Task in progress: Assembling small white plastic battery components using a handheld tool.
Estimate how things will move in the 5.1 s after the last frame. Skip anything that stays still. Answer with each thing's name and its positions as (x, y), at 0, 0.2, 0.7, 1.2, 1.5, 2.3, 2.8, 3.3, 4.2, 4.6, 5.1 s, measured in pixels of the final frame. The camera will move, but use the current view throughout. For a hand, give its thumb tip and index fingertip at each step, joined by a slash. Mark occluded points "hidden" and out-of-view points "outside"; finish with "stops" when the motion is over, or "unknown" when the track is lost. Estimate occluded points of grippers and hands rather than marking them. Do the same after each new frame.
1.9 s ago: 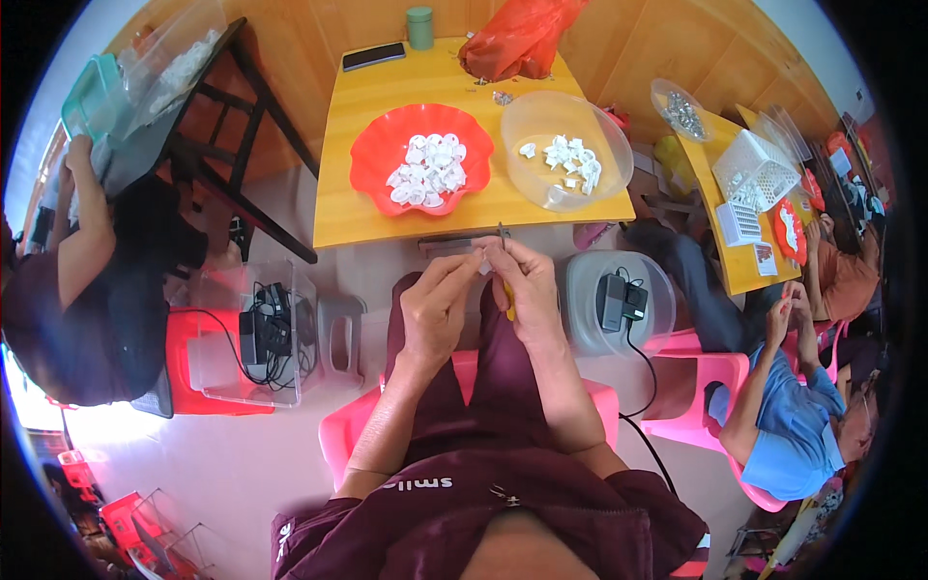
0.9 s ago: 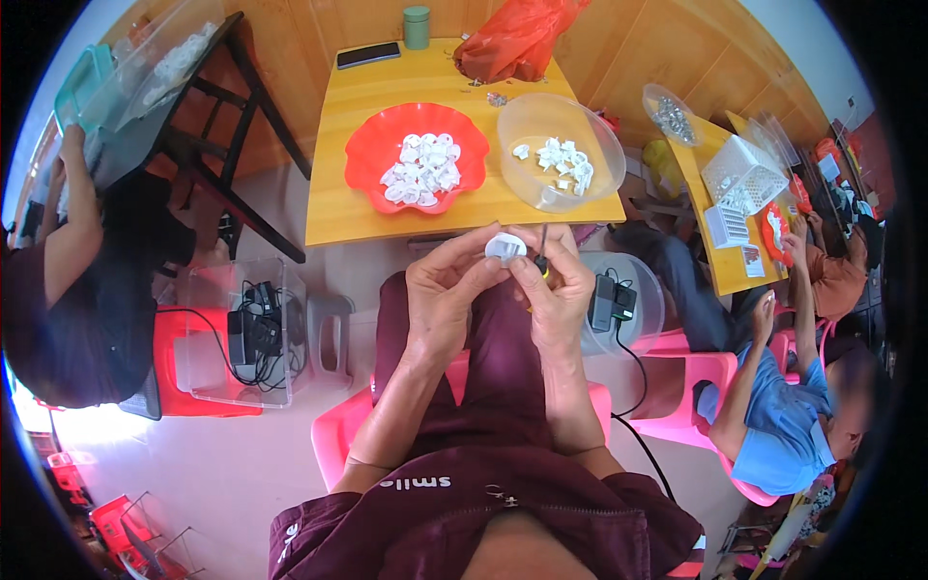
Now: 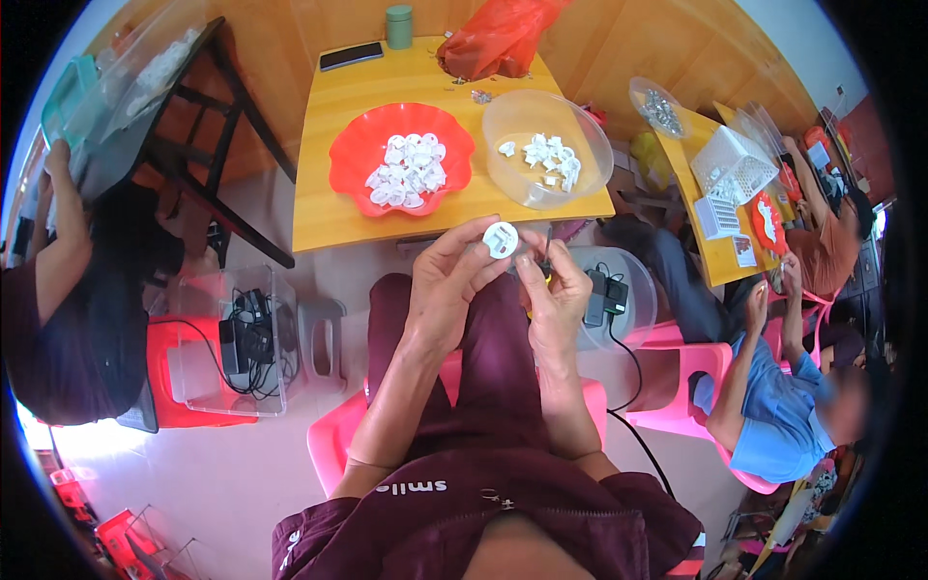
yellow-handled metal hand tool: (545, 267) (544, 262) (519, 262) (528, 275) (528, 279) (529, 283) (528, 282) (512, 274) stops
round white plastic battery component: (500, 239) (503, 245) (490, 278) (493, 245) (501, 247) (504, 243) (502, 243) (496, 244) stops
left hand: (484, 245)/(493, 218) (486, 252)/(493, 224) (481, 261)/(487, 257) (479, 242)/(496, 229) stops
right hand: (520, 258)/(522, 234) (514, 253)/(516, 240) (501, 270)/(498, 258) (517, 268)/(513, 243) (515, 268)/(513, 245) (513, 270)/(511, 246) (513, 268)/(512, 243) (510, 276)/(504, 246) (516, 276)/(509, 252) (512, 277)/(508, 253) (507, 278)/(505, 252)

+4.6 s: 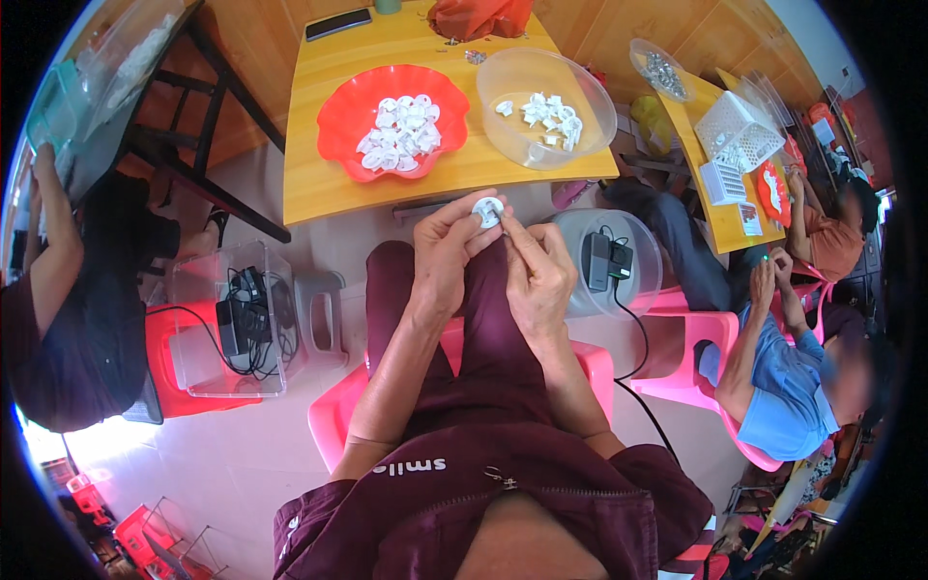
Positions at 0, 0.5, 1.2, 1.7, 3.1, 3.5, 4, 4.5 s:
left hand: (479, 218)/(492, 190) (495, 216)/(498, 191) (495, 216)/(494, 191) (496, 218)/(495, 192) stops

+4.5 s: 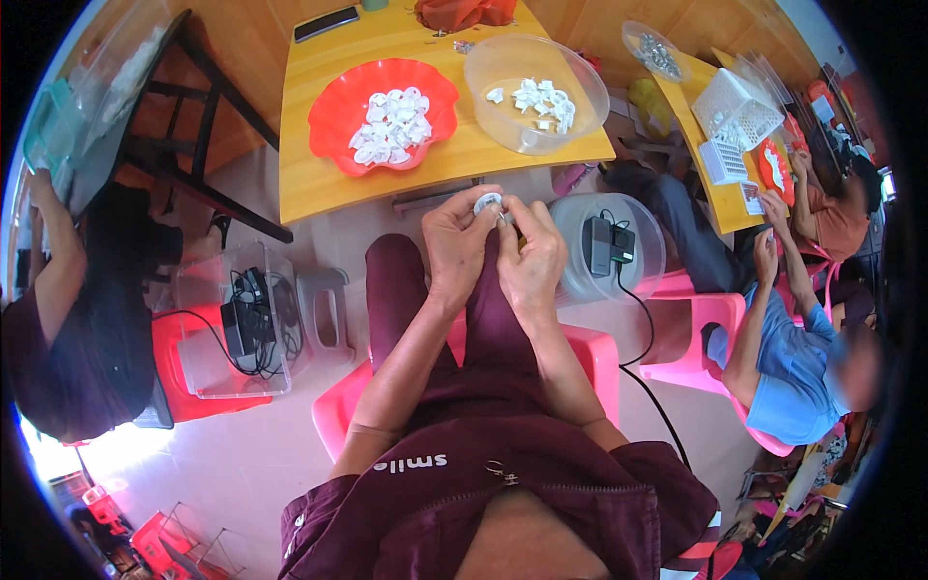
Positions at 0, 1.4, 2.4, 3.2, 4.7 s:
left hand: (494, 206)/(494, 186) (471, 204)/(486, 186) (477, 201)/(485, 178) (476, 201)/(491, 183) (377, 112)/(370, 107)
right hand: (507, 220)/(505, 197) (509, 223)/(505, 199) (503, 219)/(502, 188) (513, 226)/(511, 196) (508, 258)/(507, 238)

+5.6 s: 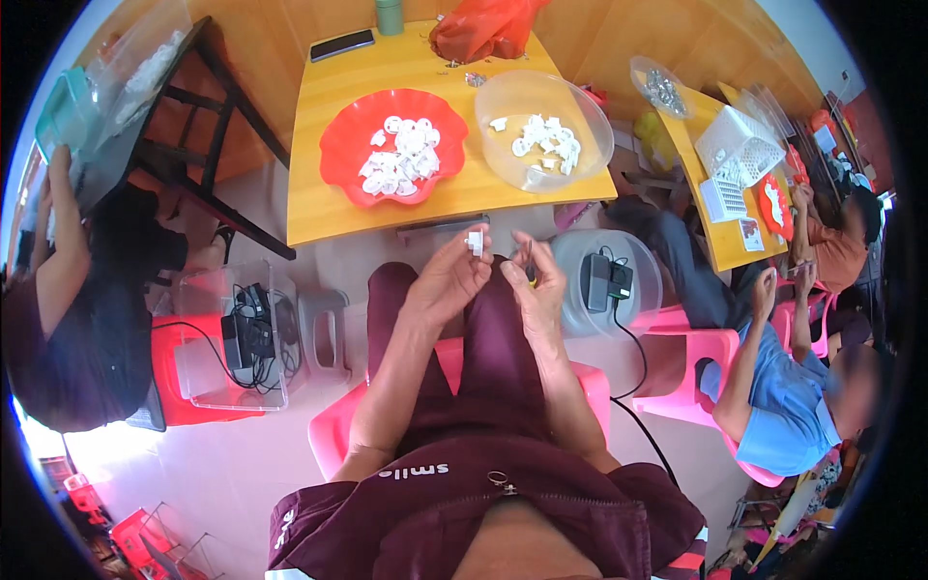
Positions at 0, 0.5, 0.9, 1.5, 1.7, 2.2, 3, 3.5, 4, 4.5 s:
yellow-handled metal hand tool: (529, 267) (526, 273) (530, 262) (533, 287) (535, 288) (529, 261) (509, 287) (509, 291) (525, 277) (541, 279)
round white plastic battery component: (474, 242) (500, 256) (489, 250) (500, 256) (501, 256) (527, 178) hidden hidden hidden hidden
round white plastic battery component: hidden hidden hidden hidden hidden hidden hidden (375, 139) (485, 258) (501, 274)
left hand: (463, 235)/(483, 224) (480, 253)/(496, 242) (471, 247)/(493, 231) (481, 249)/(502, 232) (481, 249)/(504, 232) (511, 177)/(510, 170) (363, 161)/(366, 152) (376, 153)/(368, 136) (497, 272)/(484, 228) (484, 272)/(497, 249)
right hand: (498, 267)/(510, 238) (496, 271)/(506, 240) (521, 265)/(515, 241) (523, 275)/(517, 249) (525, 276)/(519, 250) (527, 271)/(524, 256) (512, 295)/(507, 283) (511, 297)/(506, 287) (498, 264)/(497, 254) (507, 274)/(507, 264)

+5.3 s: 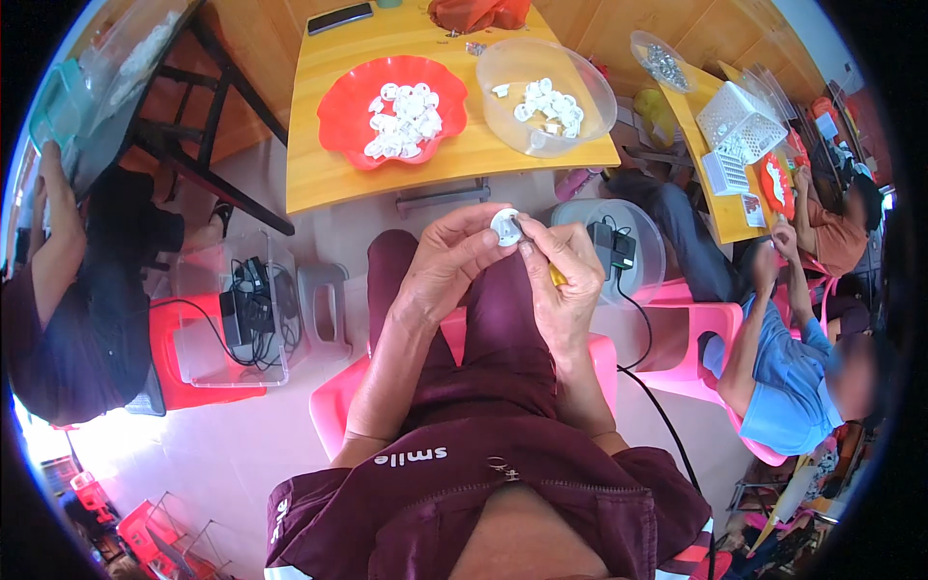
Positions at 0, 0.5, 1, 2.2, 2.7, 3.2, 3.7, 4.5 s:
yellow-handled metal hand tool: (541, 257) (539, 257) (537, 261) (523, 252) (511, 245) (531, 264) (527, 254) (527, 238)
right hand: (526, 244)/(527, 216) (520, 247)/(520, 218) (513, 246)/(512, 220) (516, 250)/(510, 222) (513, 248)/(503, 219) (515, 246)/(513, 216) (513, 245)/(522, 204) (510, 251)/(514, 208)

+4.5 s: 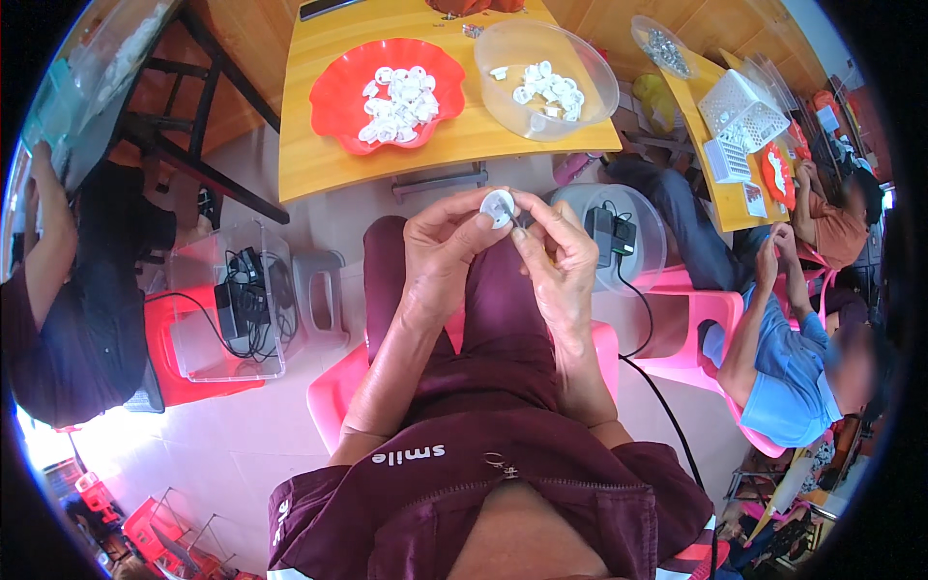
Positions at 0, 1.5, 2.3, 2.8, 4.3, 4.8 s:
left hand: (490, 221)/(491, 193) (492, 225)/(496, 198) (482, 211)/(491, 192) (483, 211)/(490, 192) (492, 210)/(498, 193) (482, 204)/(489, 188)
right hand: (510, 238)/(515, 193) (512, 236)/(512, 202) (514, 235)/(513, 201) (514, 237)/(511, 201) (524, 230)/(520, 206) (530, 227)/(525, 208)

